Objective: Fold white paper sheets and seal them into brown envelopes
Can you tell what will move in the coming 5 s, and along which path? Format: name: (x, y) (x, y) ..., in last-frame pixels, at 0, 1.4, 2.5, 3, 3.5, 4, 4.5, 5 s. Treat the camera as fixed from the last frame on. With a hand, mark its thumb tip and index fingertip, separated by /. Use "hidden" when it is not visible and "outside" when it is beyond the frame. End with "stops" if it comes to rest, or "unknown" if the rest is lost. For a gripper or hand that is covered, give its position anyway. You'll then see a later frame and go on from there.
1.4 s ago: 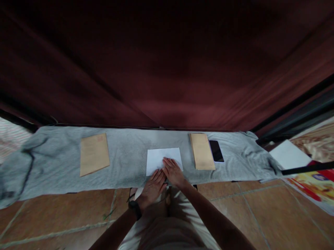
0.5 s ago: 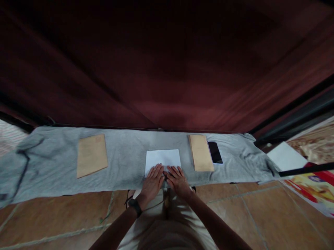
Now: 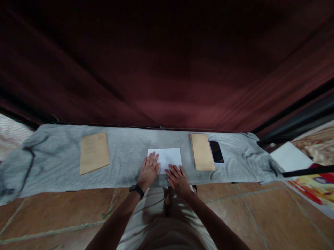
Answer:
left hand: (158, 165)/(158, 155) (151, 160)/(151, 152) (119, 215)/(117, 218) (150, 173)/(153, 169) (165, 162)/(164, 153) (162, 160)/(161, 150) (161, 161)/(159, 152) (166, 171)/(165, 159)
right hand: (169, 180)/(165, 171) (168, 160)/(170, 152) (169, 160)/(170, 152) (163, 162)/(163, 153) (166, 163)/(166, 154) (172, 160)/(174, 152) (172, 163)/(174, 155) (177, 166)/(179, 156)

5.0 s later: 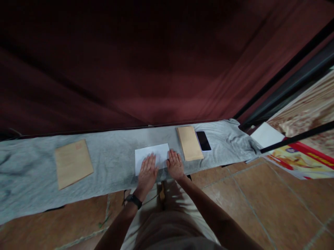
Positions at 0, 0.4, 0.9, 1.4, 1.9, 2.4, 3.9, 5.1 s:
left hand: (156, 168)/(154, 157) (156, 177)/(156, 165) (159, 159)/(157, 150) (153, 172)/(154, 161) (146, 177)/(143, 165) (146, 177)/(143, 165) (158, 166)/(160, 158) (147, 165)/(147, 165)
right hand: (167, 162)/(168, 152) (161, 167)/(160, 158) (161, 167)/(162, 158) (164, 166)/(165, 156) (169, 157)/(169, 151) (166, 155)/(166, 157) (169, 180)/(162, 173) (168, 161)/(168, 163)

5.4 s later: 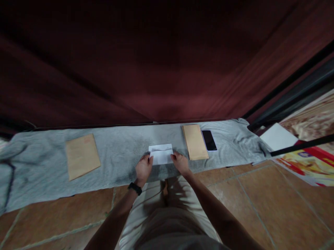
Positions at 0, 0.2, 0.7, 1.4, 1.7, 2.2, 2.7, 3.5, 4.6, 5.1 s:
left hand: (151, 158)/(150, 158) (151, 156)/(150, 157) (151, 153)/(148, 154) (152, 152)/(148, 152) (152, 152)/(148, 152) (164, 155)/(163, 148) (160, 158)/(158, 149) (158, 160)/(160, 150) stops
right hand: (172, 156)/(173, 158) (172, 155)/(174, 157) (171, 151)/(174, 152) (164, 153)/(164, 146) (163, 156)/(164, 147) (166, 156)/(164, 148) (168, 156)/(169, 148) (160, 154)/(160, 147) (172, 155)/(173, 147) (166, 159)/(165, 150)

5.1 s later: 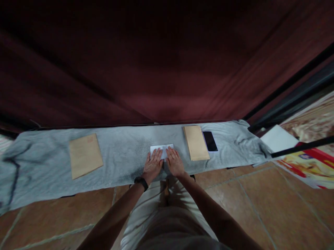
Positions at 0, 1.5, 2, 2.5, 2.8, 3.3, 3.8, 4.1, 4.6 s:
white paper sheet: (162, 153) (162, 154) (167, 146) (162, 156) stops
right hand: (167, 159)/(166, 151) (163, 163)/(165, 154) (170, 148)/(165, 147) (176, 154)/(176, 146) (163, 160)/(161, 152) (164, 161)/(162, 152) (169, 157)/(170, 149) (174, 157)/(174, 149) (158, 161)/(156, 153)

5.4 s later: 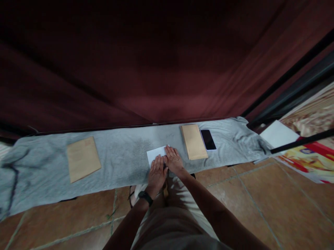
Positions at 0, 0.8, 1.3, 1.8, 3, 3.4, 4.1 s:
left hand: (166, 168)/(163, 158) (166, 171)/(164, 160) (163, 168)/(161, 158) (162, 163)/(162, 153) (157, 163)/(156, 154) (156, 164)/(152, 155) unknown
right hand: (166, 157)/(165, 149) (166, 157)/(165, 148) (166, 157)/(165, 148) (166, 157)/(165, 149) (165, 163)/(162, 156) (171, 160)/(170, 153) (172, 161)/(171, 151)

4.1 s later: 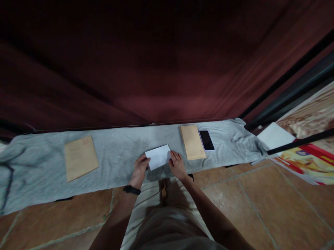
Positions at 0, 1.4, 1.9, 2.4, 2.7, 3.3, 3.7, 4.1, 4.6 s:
white paper sheet: (159, 157) (158, 164) (157, 162) (162, 160) (165, 159) stops
brown envelope with red stamp mark: (81, 158) (78, 159) (78, 160) (113, 160) (120, 158) (126, 158) (128, 156) stops
right hand: (170, 161)/(169, 151) (169, 172)/(160, 165) (166, 168)/(161, 163) unknown

